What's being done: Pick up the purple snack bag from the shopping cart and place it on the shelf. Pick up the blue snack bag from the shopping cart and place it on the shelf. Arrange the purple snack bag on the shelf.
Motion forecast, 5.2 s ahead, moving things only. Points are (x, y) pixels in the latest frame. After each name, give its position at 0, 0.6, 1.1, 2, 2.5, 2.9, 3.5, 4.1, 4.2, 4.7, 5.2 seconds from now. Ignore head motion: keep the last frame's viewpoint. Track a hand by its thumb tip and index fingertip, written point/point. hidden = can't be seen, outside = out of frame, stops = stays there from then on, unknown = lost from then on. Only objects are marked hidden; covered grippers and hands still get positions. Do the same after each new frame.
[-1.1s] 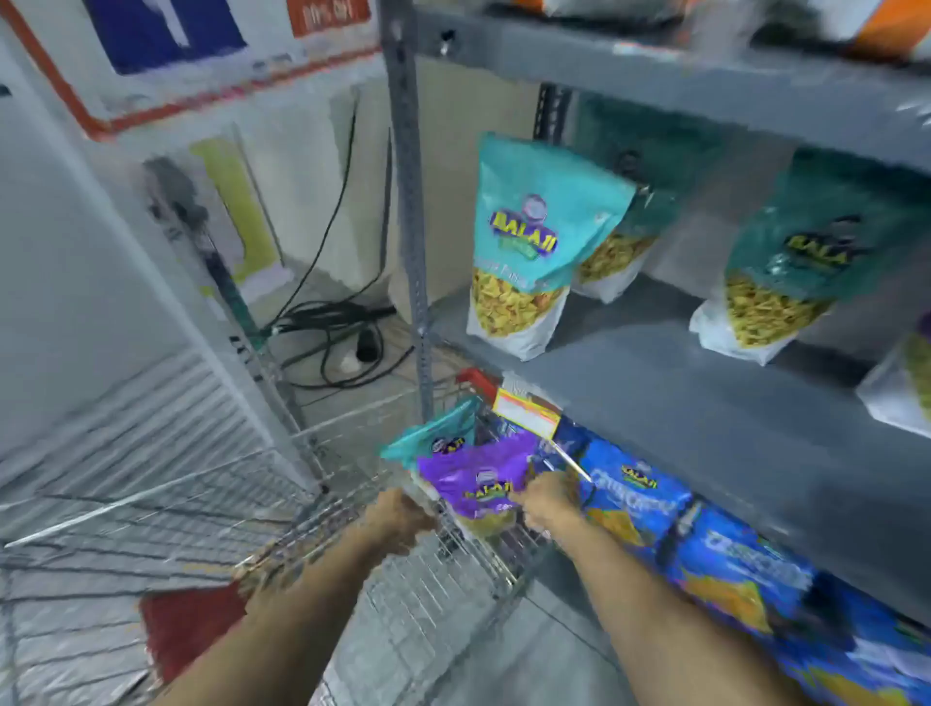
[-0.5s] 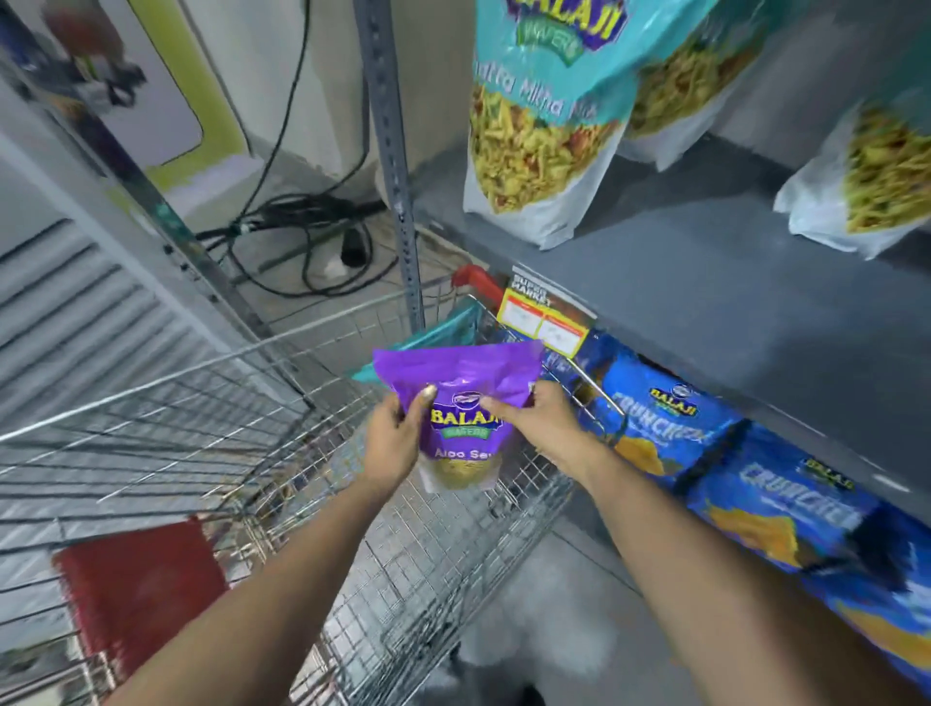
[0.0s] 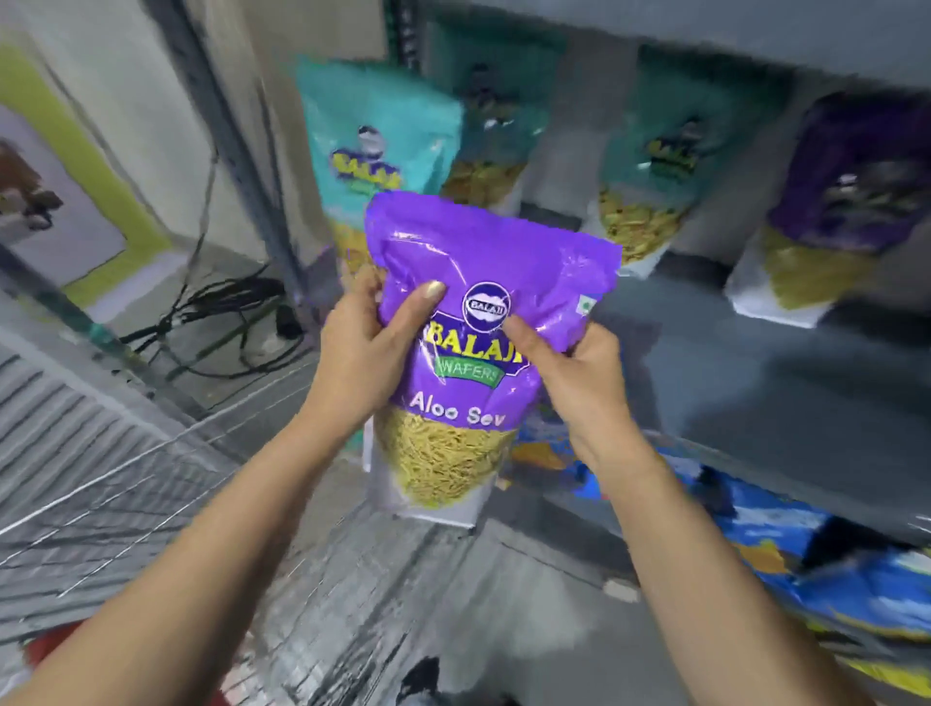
purple Balaji Aloo Sev snack bag: (465, 357) (927, 303) (902, 289) (902, 289) (902, 289) (902, 289) (902, 289) (902, 289) (902, 289) (902, 289) (906, 296)
teal-blue Balaji Khatta Mitha snack bag: (335, 414) (335, 414) (335, 414) (329, 423) (333, 393) (568, 230) (628, 222) (587, 246) stops
left hand: (435, 281)/(426, 284) outside/(865, 244) (659, 324)/(648, 312) (295, 431)/(303, 429) (275, 317)/(277, 364) (510, 155)/(491, 207) (589, 119)/(569, 114) (526, 332)/(527, 297) (520, 337)/(523, 302) (523, 316)/(502, 275) (748, 386)/(713, 335)
right hand: (503, 325)/(509, 319) outside (829, 346)/(910, 342) (353, 412)/(354, 407) (389, 357)/(392, 357) (626, 203)/(627, 202) (751, 166)/(751, 169) (555, 353)/(591, 315) (550, 357)/(588, 319) (589, 372)/(656, 327) (814, 413)/(887, 375)

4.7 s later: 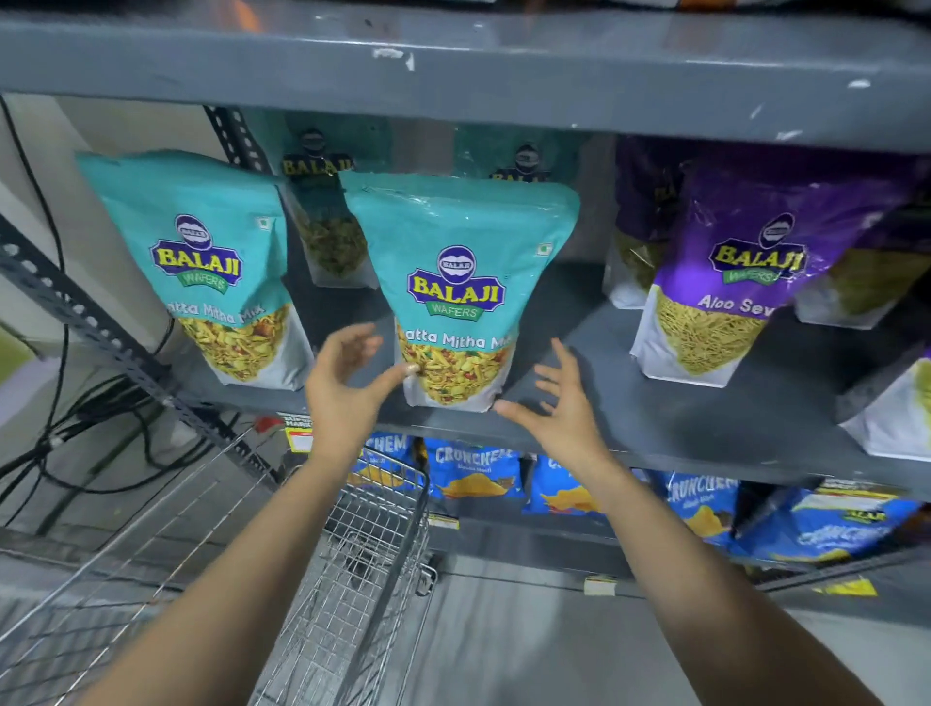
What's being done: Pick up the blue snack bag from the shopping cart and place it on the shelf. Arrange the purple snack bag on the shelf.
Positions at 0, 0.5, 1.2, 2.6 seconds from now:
purple Balaji Aloo Sev snack bag: (745, 269) (748, 273) (772, 313) (769, 314)
left hand: (414, 367)/(382, 330) (646, 378)/(607, 335) (686, 413)/(650, 384) (677, 417)/(665, 374)
right hand: (494, 407)/(550, 343) (709, 387)/(758, 338) (722, 425)/(738, 377) (721, 428)/(730, 376)

